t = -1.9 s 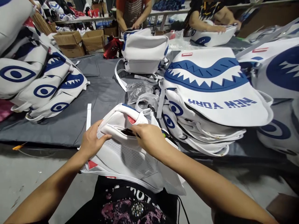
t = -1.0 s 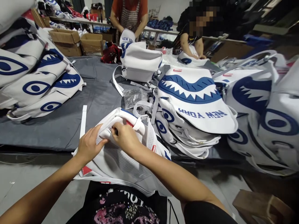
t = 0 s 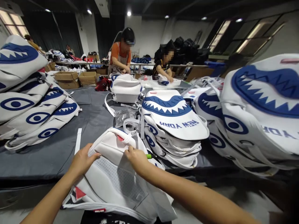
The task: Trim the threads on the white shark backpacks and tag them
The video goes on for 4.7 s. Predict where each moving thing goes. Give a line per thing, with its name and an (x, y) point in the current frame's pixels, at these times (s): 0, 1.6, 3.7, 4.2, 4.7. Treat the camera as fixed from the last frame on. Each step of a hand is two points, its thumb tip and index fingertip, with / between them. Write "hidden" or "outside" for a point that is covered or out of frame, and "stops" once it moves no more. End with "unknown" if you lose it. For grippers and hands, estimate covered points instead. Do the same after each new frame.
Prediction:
white shark backpack: (117, 177) (133, 72) (130, 79) stops
white shark backpack: (172, 116) (172, 116) (105, 162) (106, 159) (107, 159)
green thread snips: (148, 156) hidden (160, 179) (128, 165) (128, 165)
left hand: (99, 152)/(96, 147) (132, 87)/(132, 82) (137, 180)/(140, 168) (117, 173)/(121, 168) (124, 143)/(117, 140)

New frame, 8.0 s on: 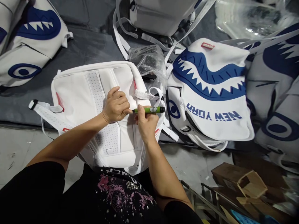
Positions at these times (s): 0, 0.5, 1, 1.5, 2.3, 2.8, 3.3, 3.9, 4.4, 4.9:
white shark backpack: (105, 115) (105, 115) (105, 115) (106, 115) (114, 148) (131, 157) (128, 141) (126, 138) (127, 138) (124, 138)
green thread snips: (149, 110) (149, 107) (150, 106) (149, 106) (179, 148) (159, 156) (135, 135) (140, 140) (146, 128) (142, 127)
left hand: (131, 113)/(125, 110) (131, 112)/(125, 109) (131, 112)/(125, 109) (131, 111)/(125, 109) (139, 132)/(108, 109) (131, 130)/(125, 125) (125, 110)/(131, 85) (126, 112)/(142, 93) (126, 111)/(137, 90) (126, 110)/(137, 91)
right hand: (140, 105)/(138, 114) (139, 102)/(137, 117) (141, 101)/(138, 115) (139, 101)/(137, 114) (157, 148)/(154, 129) (148, 145)/(144, 137) (132, 130)/(128, 122) (131, 136)/(132, 125) (137, 126)/(134, 121) (136, 130)/(134, 124)

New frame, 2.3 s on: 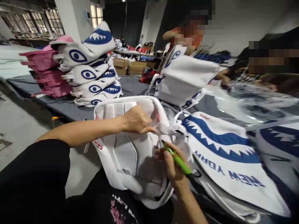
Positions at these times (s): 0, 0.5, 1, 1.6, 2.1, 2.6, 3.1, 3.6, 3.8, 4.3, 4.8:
white shark backpack: (135, 149) (142, 170) (139, 166) (139, 161) (140, 159) (138, 158) (137, 157) stops
green thread snips: (178, 160) (165, 168) (148, 155) (152, 160) (158, 150) (154, 151) (150, 148) stops
left hand: (155, 135)/(140, 126) (148, 143)/(144, 142) (144, 138)/(151, 124) (144, 140)/(158, 130) (144, 139)/(155, 127) (145, 138)/(155, 128) stops
right hand: (163, 155)/(163, 146) (157, 158)/(156, 148) (147, 150)/(145, 143) (145, 154)/(147, 146) (152, 146)/(149, 143) (150, 151)/(149, 148) (149, 150)/(144, 145) (150, 149)/(144, 147) (151, 150)/(145, 148) (149, 151)/(145, 148) (148, 149)/(146, 148)

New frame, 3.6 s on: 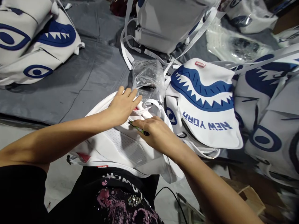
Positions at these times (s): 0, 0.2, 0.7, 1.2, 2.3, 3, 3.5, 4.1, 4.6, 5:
white shark backpack: (124, 138) (124, 139) (123, 139) (123, 139) (132, 145) (136, 144) (133, 139) (132, 140) (131, 139) (130, 139)
green thread snips: (140, 129) (140, 129) (139, 129) (138, 128) (130, 134) (128, 129) (123, 124) (124, 124) (124, 124) (120, 122)
left hand: (129, 112)/(141, 96) (129, 111)/(141, 96) (130, 110)/(141, 96) (129, 110)/(140, 97) (111, 119)/(138, 91) (108, 113)/(127, 85) (109, 110)/(126, 85) (109, 109)/(126, 86) stops
right hand: (137, 129)/(130, 128) (139, 129)/(131, 128) (137, 131)/(132, 127) (136, 130)/(132, 127) (127, 136)/(121, 129) (126, 132)/(122, 123) (121, 126)/(116, 118) (119, 123)/(117, 117) stops

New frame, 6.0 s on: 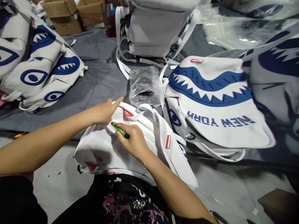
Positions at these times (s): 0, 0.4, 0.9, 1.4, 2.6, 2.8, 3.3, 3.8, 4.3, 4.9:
white shark backpack: (131, 144) (126, 144) (126, 147) (126, 147) (125, 150) (124, 151) (125, 147) (124, 147) (124, 149) (129, 154)
green thread snips: (120, 130) (175, 117) (163, 96) (163, 96) (140, 136) (136, 133) (136, 130) (136, 128) (136, 126) (165, 131)
small dark tag: hidden hidden hidden hidden (122, 125) (121, 131) hidden hidden hidden hidden
left hand: (111, 118)/(122, 98) (111, 118)/(122, 99) (111, 117)/(122, 100) (111, 117)/(123, 100) (106, 122)/(114, 102) (105, 123)/(113, 103) (105, 119)/(108, 105) (102, 116)/(106, 106) (101, 116)/(106, 106) (107, 121)/(106, 106)
right hand: (117, 132)/(113, 125) (160, 109)/(151, 103) (147, 91)/(143, 83) (146, 95)/(144, 94) (133, 130)/(128, 131) (129, 131)/(126, 132) (120, 131)/(119, 133) (110, 126)/(109, 124) (106, 124)/(106, 123) (137, 131)/(134, 132)

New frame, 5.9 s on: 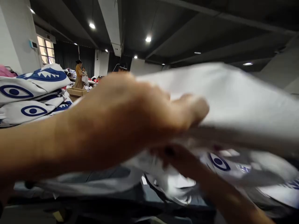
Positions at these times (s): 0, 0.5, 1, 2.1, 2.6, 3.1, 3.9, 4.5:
white shark backpack: (210, 112) (136, 76) (131, 92) stops
white shark backpack: (163, 158) (163, 158) (164, 159) hidden (63, 167) (87, 182) (89, 183) (91, 186)
green thread snips: (169, 151) (170, 164) hidden hidden hidden (134, 189) (120, 194) (125, 202)
left hand: (176, 99)/(179, 87) (143, 87)/(144, 83) (140, 116)/(142, 108) unknown
right hand: (150, 121)/(146, 121) (164, 162)/(159, 159) (160, 179)/(156, 169) unknown

